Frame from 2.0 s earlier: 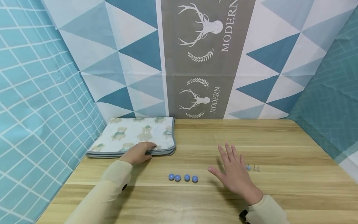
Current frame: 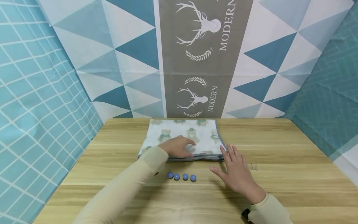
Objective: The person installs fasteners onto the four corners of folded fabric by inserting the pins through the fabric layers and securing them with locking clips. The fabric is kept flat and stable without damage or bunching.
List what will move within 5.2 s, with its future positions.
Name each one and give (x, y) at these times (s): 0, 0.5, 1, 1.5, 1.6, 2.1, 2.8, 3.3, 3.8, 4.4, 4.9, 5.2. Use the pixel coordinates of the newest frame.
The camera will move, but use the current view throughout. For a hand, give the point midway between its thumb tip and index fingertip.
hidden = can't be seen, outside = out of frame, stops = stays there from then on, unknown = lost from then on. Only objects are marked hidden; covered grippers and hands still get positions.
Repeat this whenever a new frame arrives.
folded bear-print fabric with gray trim: (182, 139) (182, 139) (188, 140) (192, 140) stops
fastener pin with pale blue base: hidden hidden hidden hidden hidden (244, 169) hidden hidden hidden hidden hidden (228, 152)
left hand: (192, 152) (158, 145) (165, 148) (168, 148) (168, 148) (204, 148) (227, 154) (228, 158) (227, 156) (226, 150) (223, 146) (217, 141)
right hand: (213, 158) (213, 158) (217, 159) (223, 158) (227, 158) (240, 163) (238, 168) (238, 167) (240, 166) (237, 163) (232, 158) (229, 156)

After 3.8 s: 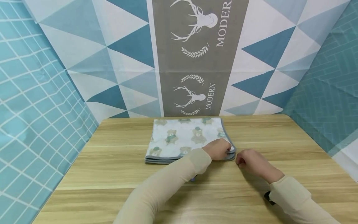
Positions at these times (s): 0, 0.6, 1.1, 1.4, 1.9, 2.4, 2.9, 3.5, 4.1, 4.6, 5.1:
fastener pin with pale blue base: hidden hidden hidden (227, 151) (221, 144) (219, 141) stops
left hand: (225, 155) (224, 149) (222, 144) (216, 140) (212, 136) (212, 137) (212, 137) (212, 138) (213, 139) stops
right hand: (239, 165) (236, 163) (231, 158) (228, 155) (220, 146) (217, 142) (218, 142) stops

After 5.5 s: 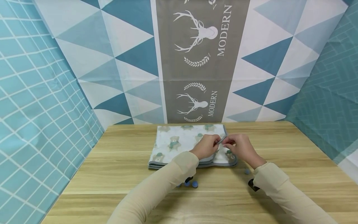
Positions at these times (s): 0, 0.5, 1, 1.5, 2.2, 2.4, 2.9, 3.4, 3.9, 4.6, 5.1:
round blue locking cap: (195, 185) (195, 185) (195, 185) (195, 185) (195, 185) (195, 185) (195, 185) (195, 185) (195, 185) (195, 184) (199, 170)
left hand: (217, 145) (216, 146) (216, 145) (218, 143) (218, 143) (219, 144) (220, 147) (206, 152) (197, 181) (195, 188) (198, 173)
right hand: (221, 145) (222, 146) (222, 147) (221, 144) (223, 141) (221, 140) (221, 144) (225, 145) (226, 147) stops

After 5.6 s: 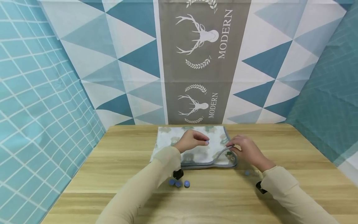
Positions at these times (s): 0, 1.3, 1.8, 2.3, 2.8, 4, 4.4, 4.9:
round blue locking cap: (207, 142) (215, 142) (216, 141) (216, 141) (216, 142) stops
left hand: (206, 143) (214, 141) (215, 140) (215, 140) (215, 141) (216, 141) stops

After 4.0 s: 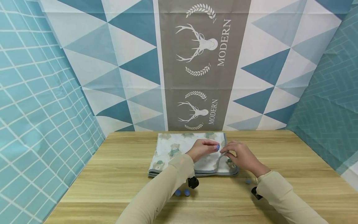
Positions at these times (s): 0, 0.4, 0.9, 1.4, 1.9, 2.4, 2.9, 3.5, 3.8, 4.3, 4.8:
left hand: (216, 146) (217, 146) (218, 148) (219, 149) (220, 160) (215, 151) (183, 135) (178, 139) (182, 141) (188, 177) (201, 174)
right hand: (221, 155) (221, 154) (221, 154) (221, 154) (223, 154) (229, 153) (236, 153) (237, 154) (236, 156) (239, 166) (240, 173)

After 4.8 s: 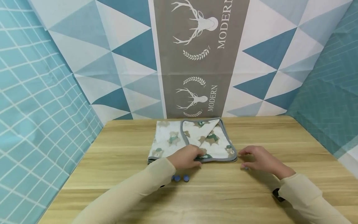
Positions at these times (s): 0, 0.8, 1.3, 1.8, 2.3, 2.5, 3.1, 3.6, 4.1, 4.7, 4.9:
fastener pin with pale blue base: (246, 167) (246, 167) (246, 167) (246, 167) (238, 153) (232, 146) (223, 141) (223, 139) hidden hidden hidden
left hand: (200, 163) (224, 160) (219, 154) (220, 154) (214, 139) (212, 136) (211, 137) (215, 140) (217, 142) (208, 146) (202, 152)
right hand: (239, 162) (241, 167) (242, 168) (242, 169) (235, 155) (229, 148) (220, 142) (220, 140) (221, 137) (223, 145) (224, 145)

